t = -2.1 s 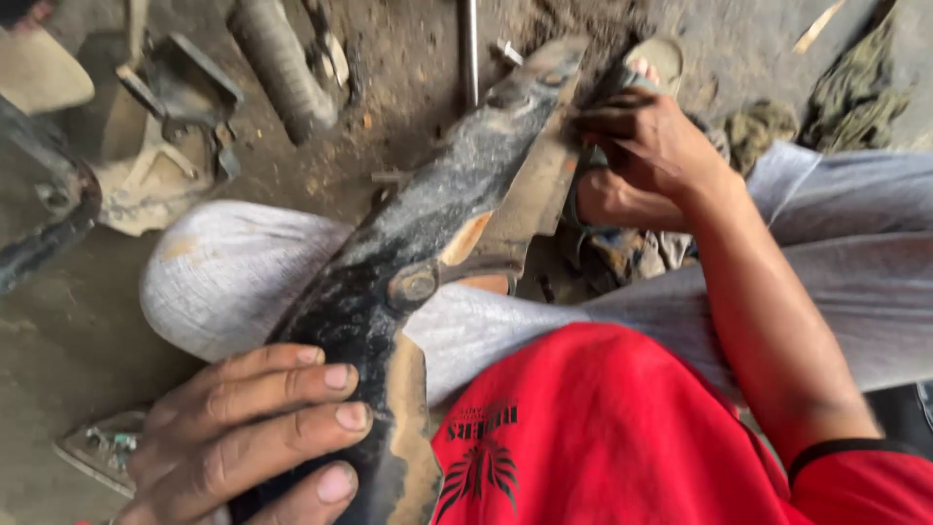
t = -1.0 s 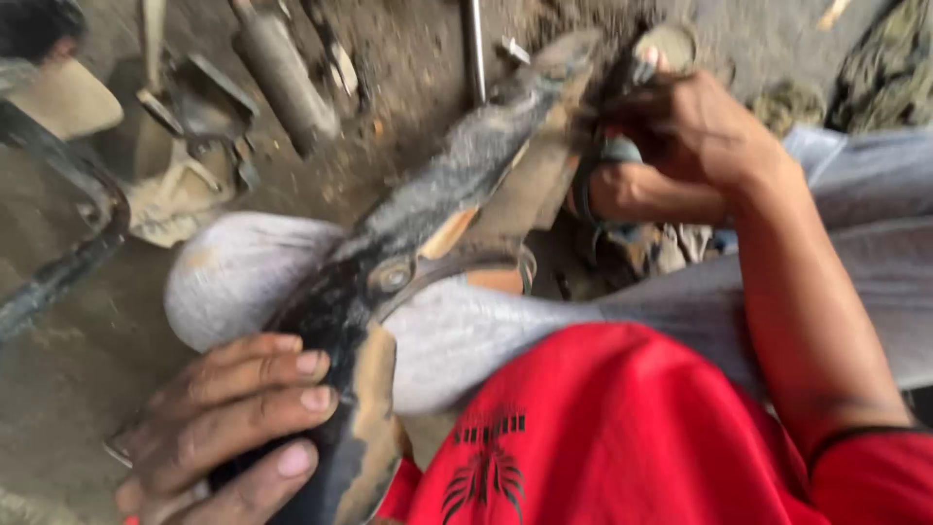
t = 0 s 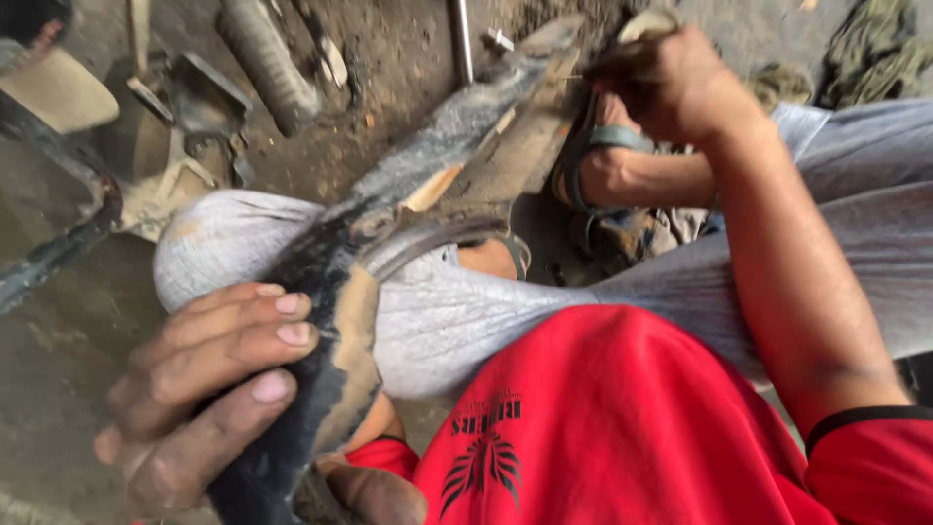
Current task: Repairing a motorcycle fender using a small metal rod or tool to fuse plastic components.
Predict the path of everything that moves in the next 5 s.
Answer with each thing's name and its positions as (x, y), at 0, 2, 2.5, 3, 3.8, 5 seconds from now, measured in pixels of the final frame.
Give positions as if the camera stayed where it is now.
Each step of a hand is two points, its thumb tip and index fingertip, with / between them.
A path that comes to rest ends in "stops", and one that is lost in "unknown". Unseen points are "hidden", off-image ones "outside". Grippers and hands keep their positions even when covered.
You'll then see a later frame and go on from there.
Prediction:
black muddy motorcycle fender: (386, 226) (354, 276) hidden hidden (344, 272) (367, 284)
thin hacksaw blade: (612, 79) (643, 134) (635, 111) (560, 106) (607, 116) (578, 113)
left hand: (314, 443)/(272, 384) (110, 467)/(120, 443) unknown
right hand: (609, 91)/(591, 82) (602, 132)/(604, 131) (577, 113)/(580, 134) (573, 123)/(580, 130) (571, 115)/(575, 113) (566, 116)/(548, 101)

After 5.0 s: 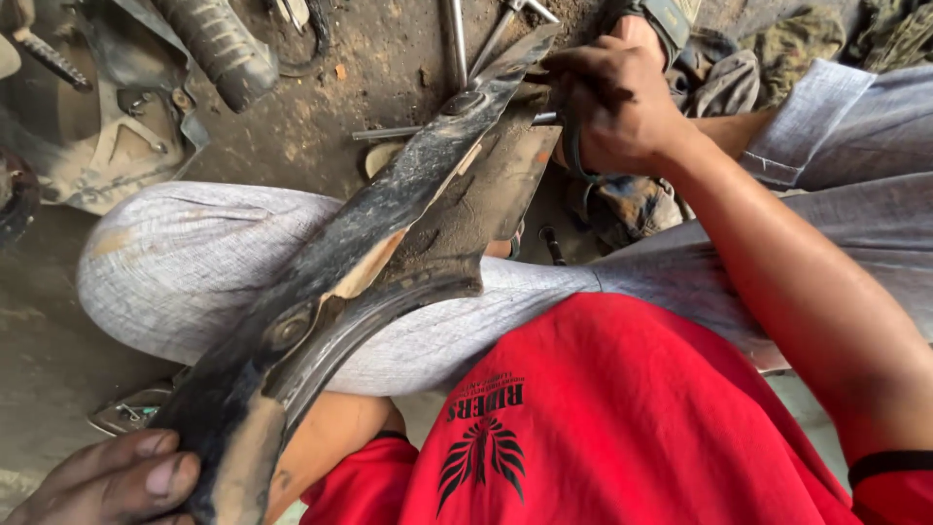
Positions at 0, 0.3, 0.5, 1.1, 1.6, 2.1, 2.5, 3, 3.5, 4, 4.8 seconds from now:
black muddy motorcycle fender: (350, 277) (339, 263) (345, 273) (347, 282) (353, 282) (343, 276) (329, 268) (315, 279) (278, 282) (294, 318) (306, 329)
thin hacksaw blade: (583, 82) (585, 67) (595, 71) (583, 75) (567, 81) (580, 57) (594, 68) (612, 67) (586, 114) (564, 137) (562, 138)
left hand: (165, 509)/(172, 467) (167, 503)/(168, 481) (191, 486)/(176, 481) (145, 457)/(153, 443) (194, 521)/(196, 503) (156, 501)/(175, 464) (82, 520)/(104, 463) (82, 487)/(120, 440) (162, 480)/(7, 433) outside/(9, 466) (30, 520)/(73, 479)
right hand: (570, 86)/(549, 66) (576, 101)/(552, 72) (575, 86)/(556, 68) (583, 77)/(568, 62) (573, 75)/(556, 74) (574, 76)/(556, 65) (578, 76)/(554, 67) (590, 93)/(569, 70) (601, 139)/(570, 115) (585, 188)/(558, 149) (580, 202)/(547, 162)

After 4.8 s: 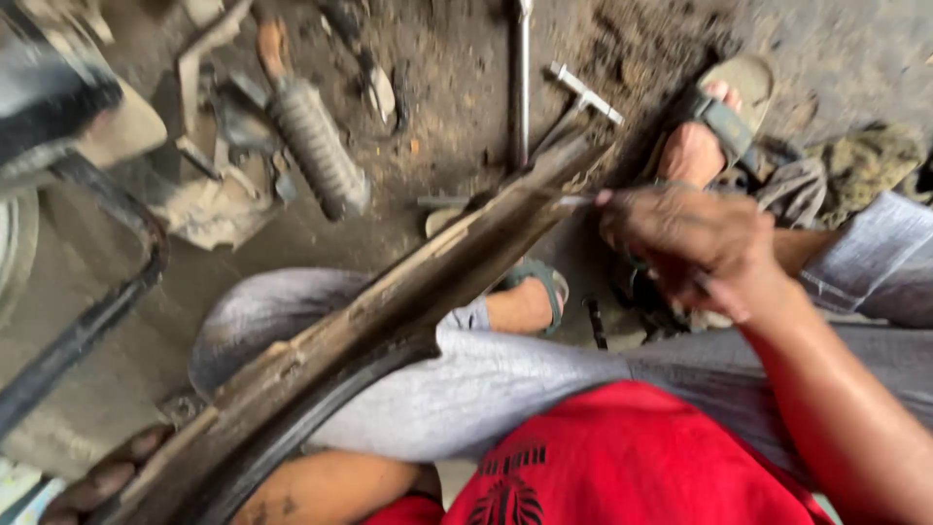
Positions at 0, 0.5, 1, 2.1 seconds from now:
black muddy motorcycle fender: (350, 338) (355, 334) (351, 352) (324, 383)
thin hacksaw blade: (612, 216) (623, 198) (639, 246) (601, 262)
left hand: (97, 468)/(136, 438) outside/(142, 488) (80, 502)/(138, 455) outside/(77, 490)
right hand: (621, 276)/(595, 236) (632, 235)/(618, 211) (675, 255)/(646, 244) (664, 283)/(638, 276)

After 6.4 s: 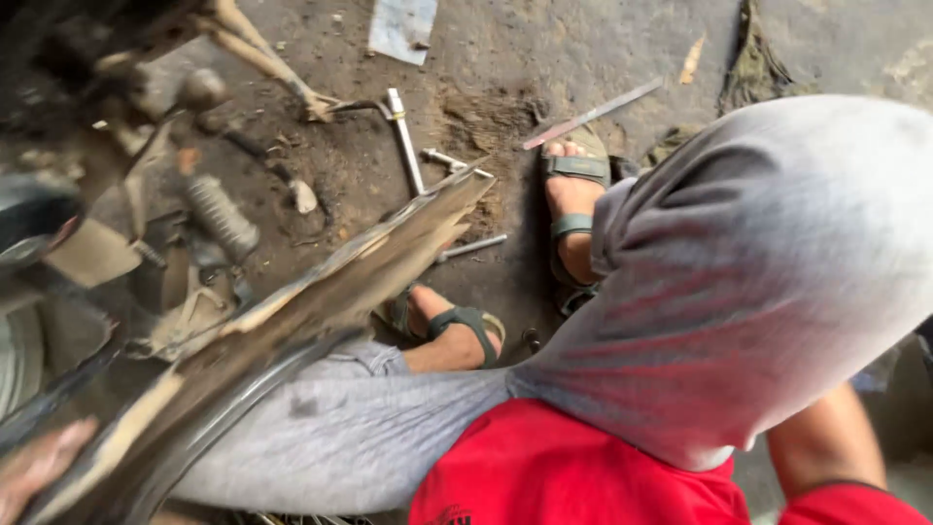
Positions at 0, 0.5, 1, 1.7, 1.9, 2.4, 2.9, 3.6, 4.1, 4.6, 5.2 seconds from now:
black muddy motorcycle fender: hidden hidden (228, 396) (257, 391) (365, 412) hidden hidden (342, 337) (354, 350) (344, 354) (233, 332)
black-handled screwdriver: hidden outside outside (482, 182) (455, 178) (377, 131) (376, 127) (356, 150) (379, 162) (402, 143) (466, 147)
right hand: (658, 247)/(661, 223) (582, 214)/(585, 203) (659, 11)/outside (524, 204)/(492, 196) (532, 198)/(499, 196) (497, 170)/(450, 191) (494, 169)/(433, 186) (470, 159)/(422, 208) (496, 190)/(475, 178) (515, 173)/(460, 196) (525, 216)/(495, 205)

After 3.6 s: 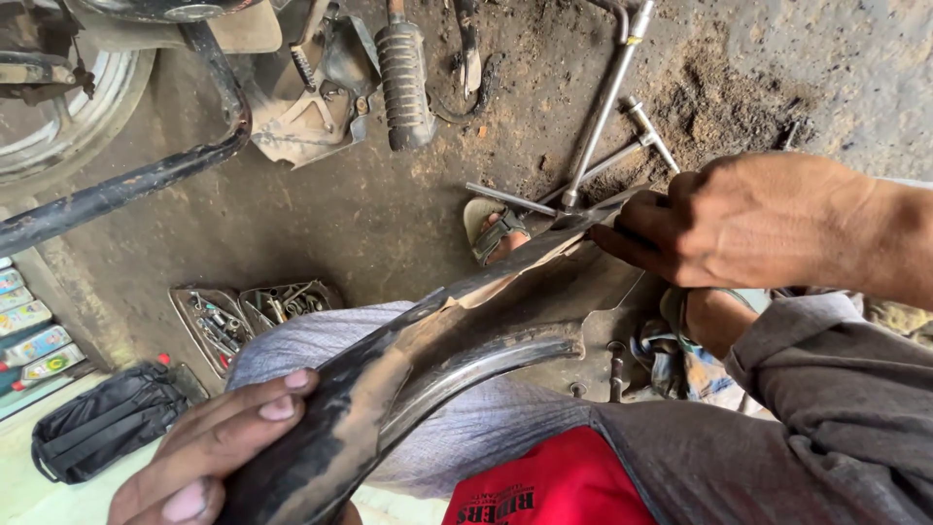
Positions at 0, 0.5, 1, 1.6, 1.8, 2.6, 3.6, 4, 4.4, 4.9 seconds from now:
black muddy motorcycle fender: (445, 335) (444, 333) (432, 331) (345, 247) (337, 229) (374, 234) (429, 356) (441, 357) (417, 352) (406, 340)
black-handled screwdriver: (620, 222) (623, 221) (677, 250) (731, 274) (735, 278) (730, 260) (652, 262) (618, 256) (598, 253) (571, 238)
left hand: (194, 482)/(284, 417) (203, 490)/(242, 437) (213, 492)/(211, 441) outside/(4, 248) (5, 365)/outside (67, 385)/(27, 221) outside/(209, 496) outside/(223, 504) (200, 513)/(229, 468) (205, 496)/(200, 442)
right hand: (704, 235)/(603, 232) (694, 275)/(682, 234) (734, 285)/(652, 251) (692, 306)/(670, 260) (689, 310)/(658, 266) (662, 281)/(645, 245) (695, 302)/(642, 265) (690, 294)/(617, 263) (668, 283)/(617, 260) (678, 248)/(682, 221)

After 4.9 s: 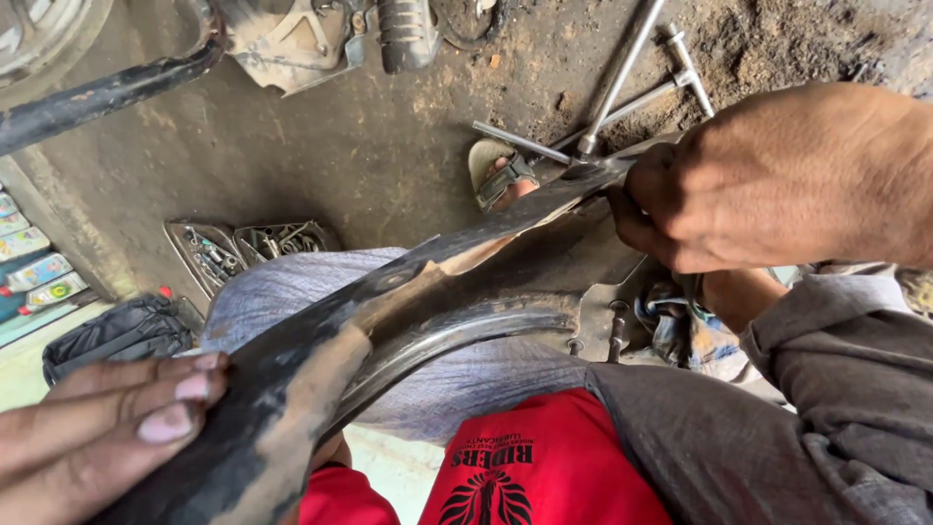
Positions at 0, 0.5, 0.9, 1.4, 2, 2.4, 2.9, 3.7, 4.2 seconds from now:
black muddy motorcycle fender: (415, 299) (417, 296) (400, 289) (380, 290) (243, 466) (137, 459) (283, 436) (402, 255) (413, 255)
black-handled screwdriver: (620, 190) (627, 185) (624, 181) (705, 188) (689, 166) (654, 164) (640, 159) (620, 148) (623, 144)
left hand: (194, 464)/(186, 408) (47, 467)/(67, 412) (130, 430)/(127, 409) (113, 382)/(148, 341) outside/(85, 368) outside/(28, 439) outside/(188, 517) (154, 344)/(254, 298) (140, 408)/(254, 315)
right hand: (722, 207)/(729, 177) (711, 232)/(690, 155) (724, 238)/(703, 175) (763, 226)/(720, 175) (685, 194)/(673, 152) (642, 178)/(661, 148) (675, 166)/(737, 183) (610, 183)/(602, 136) (603, 187)/(604, 143)

